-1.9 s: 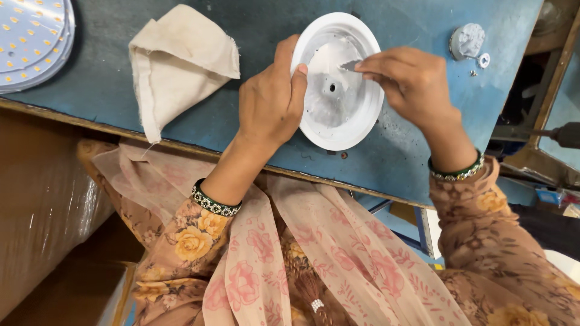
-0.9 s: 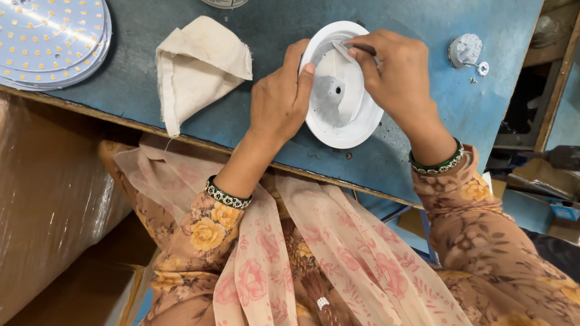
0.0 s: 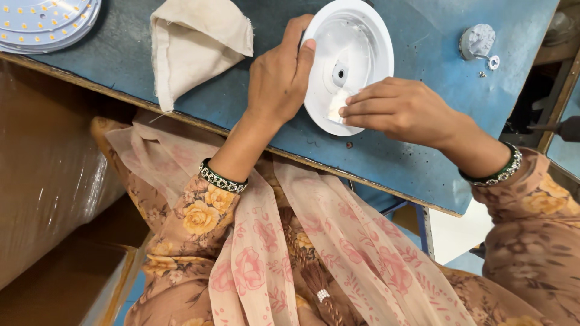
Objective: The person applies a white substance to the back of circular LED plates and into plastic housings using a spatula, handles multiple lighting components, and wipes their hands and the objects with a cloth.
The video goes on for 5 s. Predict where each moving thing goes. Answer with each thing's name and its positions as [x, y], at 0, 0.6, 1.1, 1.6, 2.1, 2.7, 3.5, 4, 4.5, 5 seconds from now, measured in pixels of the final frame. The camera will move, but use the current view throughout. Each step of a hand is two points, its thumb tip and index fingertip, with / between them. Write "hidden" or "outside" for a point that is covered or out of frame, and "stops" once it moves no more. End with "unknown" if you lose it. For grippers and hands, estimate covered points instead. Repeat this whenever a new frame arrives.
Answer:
flat metal spatula: [341, 106] [346, 27] [342, 104] [351, 74] [342, 102] [361, 97] [376, 64] [367, 91] [402, 62] [394, 64]
white round plastic housing: [346, 68] [346, 66] [346, 67] [346, 67] [346, 67] [348, 66] [346, 66] [350, 63] [332, 60] [332, 60]
circular LED plate: [38, 7] [38, 7] [38, 7] [38, 7] [38, 7] [38, 7] [38, 7] [38, 7] [38, 7] outside
left hand: [308, 40]/[313, 19] [305, 37]/[309, 15] [312, 37]/[313, 14] [308, 38]/[312, 17] [307, 35]/[310, 15] [309, 35]/[313, 14] [310, 32]/[311, 6] [322, 29]/[319, 9] [281, 42]/[266, 23] unknown
right hand: [371, 117]/[348, 115] [361, 35]/[356, 27] [364, 97]/[353, 96] [369, 77]/[363, 72] [356, 109]/[350, 102] [375, 99]/[366, 93] [380, 64]/[378, 57] [364, 86]/[364, 77] [415, 57]/[409, 48] [410, 62]/[395, 58]

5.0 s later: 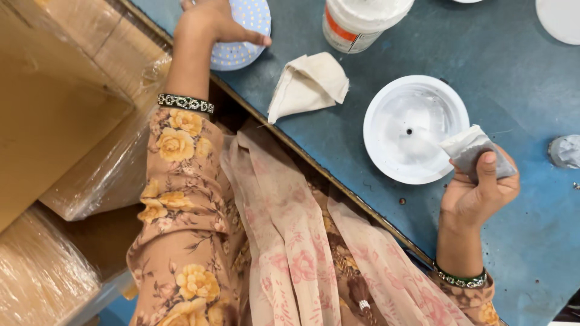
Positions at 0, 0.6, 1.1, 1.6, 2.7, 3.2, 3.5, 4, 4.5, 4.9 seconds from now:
flat metal spatula: [477, 152] [484, 146] [413, 128] [308, 145] [345, 139] [301, 160] [331, 119] [332, 149] [298, 142] [346, 109]
circular LED plate: [255, 28] outside [266, 107] [279, 130] [290, 132] [279, 147] [276, 147] [274, 139] [282, 151] [283, 146]
right hand: [493, 155]/[479, 148] [501, 149]/[489, 140] [423, 130]/[422, 126] [323, 161]/[314, 154] [366, 136]/[355, 133] [329, 164]/[313, 162] [354, 125]/[340, 120] [353, 148]/[343, 148] [323, 145]/[309, 143] [340, 106]/[343, 96]

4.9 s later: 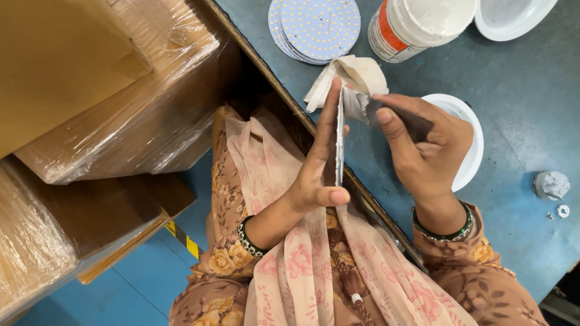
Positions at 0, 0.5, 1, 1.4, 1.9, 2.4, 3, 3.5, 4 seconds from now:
flat metal spatula: [385, 113] [376, 120] [328, 131] [354, 113] [336, 123] [335, 134] [343, 119] [323, 176] [308, 144]
circular LED plate: [340, 136] [337, 137] [325, 136] [316, 131] [306, 135] [299, 133] [306, 135] [305, 126] [317, 127]
left hand: [341, 199]/[329, 91] [353, 186]/[321, 83] [300, 152]/[319, 78] [286, 149]/[312, 73] [249, 118]/[322, 81] [251, 113]/[308, 80] [258, 134]/[306, 78] [272, 132]/[312, 78] [276, 138]/[307, 75]
right hand: [381, 109]/[384, 100] [371, 112]/[372, 106] [343, 147]/[346, 140] [373, 125]/[363, 115] [356, 132]/[346, 132] [349, 144]/[344, 141] [371, 128]/[361, 124] [358, 171]/[347, 169] [335, 147]/[327, 143]

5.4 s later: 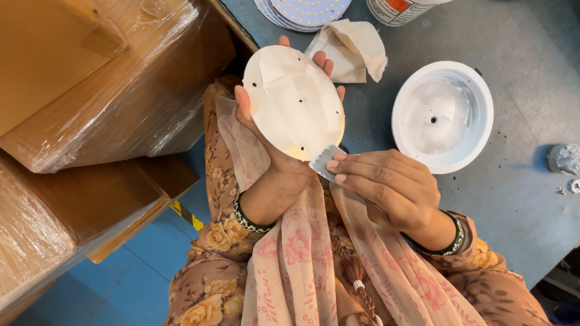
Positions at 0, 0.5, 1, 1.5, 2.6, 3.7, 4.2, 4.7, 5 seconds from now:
flat metal spatula: [327, 163] [542, 172] [502, 182] [480, 171] [483, 169] [475, 160] [473, 164] [472, 161] [471, 152]
white round plastic housing: [442, 117] [442, 117] [442, 117] [442, 117] [442, 117] outside hidden hidden hidden
circular LED plate: [294, 103] [441, 110] [429, 126] [429, 126] [429, 126] outside hidden hidden hidden
cream cloth: [350, 51] [350, 51] [350, 51] [338, 62] [365, 74] stops
left hand: [233, 89]/[285, 46] [442, 145]/[449, 57] [410, 144]/[431, 86] [319, 62]/[317, 60] [369, 166]/[406, 149] outside unknown
right hand: [345, 173]/[344, 169] [543, 177]/[554, 171] [518, 196]/[508, 188] [489, 182]/[486, 177] [495, 179]/[495, 176] [488, 166]/[485, 165] [487, 170]/[484, 170] [487, 166]/[484, 167] [488, 157]/[484, 158]

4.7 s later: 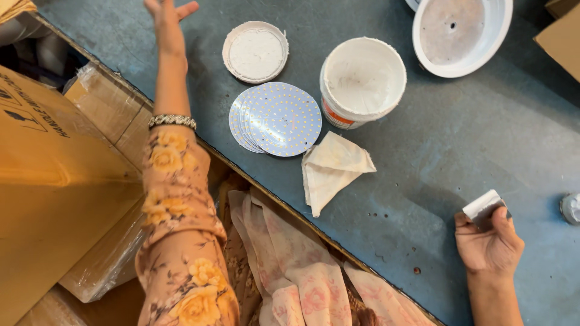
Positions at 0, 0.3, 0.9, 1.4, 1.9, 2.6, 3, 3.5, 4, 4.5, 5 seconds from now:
flat metal spatula: [486, 209] [480, 201] [473, 201] [473, 201] [498, 199] [537, 205] [528, 203] [521, 193] [492, 185] [367, 107] [382, 106]
cream cloth: [333, 168] [333, 168] [338, 163] [357, 193] stops
white paste tub with orange label: [362, 82] [362, 82] [362, 82] [362, 82] [362, 82] [362, 82] [362, 82] [359, 72] [380, 124] stops
white round plastic housing: [461, 26] [461, 26] [461, 26] [461, 26] [461, 26] [420, 60] [443, 169] [445, 198] stops
left hand: outside [145, 13]/[198, 2] [331, 174]/[349, 169] [390, 209]/[393, 176] [447, 99]/[457, 62] [436, 92]/[437, 73] [428, 219]/[437, 188] [386, 111]/[320, 49] [379, 135]/[349, 88] stops
right hand: [504, 213]/[501, 214] [500, 203]/[496, 205] [492, 201]/[486, 194] [494, 201]/[488, 196] [517, 204]/[514, 197] [550, 213]/[552, 211] [551, 212]/[548, 206] [538, 201]/[535, 193] [496, 192]/[501, 180] [386, 122]/[368, 108] [361, 128]/[349, 114]

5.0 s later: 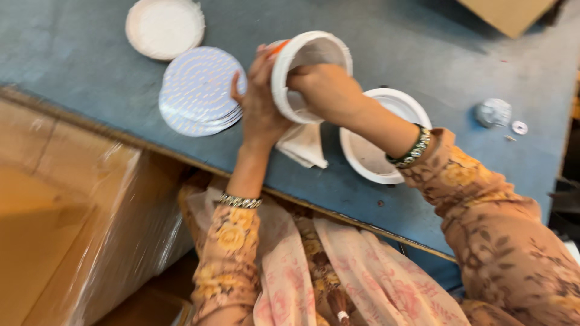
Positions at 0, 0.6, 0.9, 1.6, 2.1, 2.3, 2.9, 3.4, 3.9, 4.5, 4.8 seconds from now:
flat metal spatula: [308, 65] [324, 60] [348, 40] [309, 76] [311, 98] [318, 105] [334, 85] [344, 90] [378, 61] [404, 114] [380, 116]
white paste tub with orange label: [307, 76] [306, 70] [311, 65] [323, 85] [326, 88] [325, 87] [320, 81] [320, 81] [299, 55] [292, 67] [292, 67]
left hand: [315, 101]/[270, 58] [318, 103]/[268, 53] [321, 105]/[273, 51] [329, 107]/[291, 62] [325, 103]/[294, 64] [329, 108]/[292, 63] [329, 115]/[283, 59] [329, 115]/[284, 59] [320, 98]/[259, 48] [350, 124]/[341, 107] [351, 123]/[344, 118]
right hand: [298, 95]/[283, 84] [337, 66]/[324, 56] [359, 47]/[347, 34] [318, 90]/[306, 79] [318, 102]/[305, 97] [335, 105]/[316, 104] [345, 87]/[333, 77] [364, 87]/[350, 80] [398, 58]/[387, 52] [414, 127]/[406, 113] [389, 123]/[383, 115]

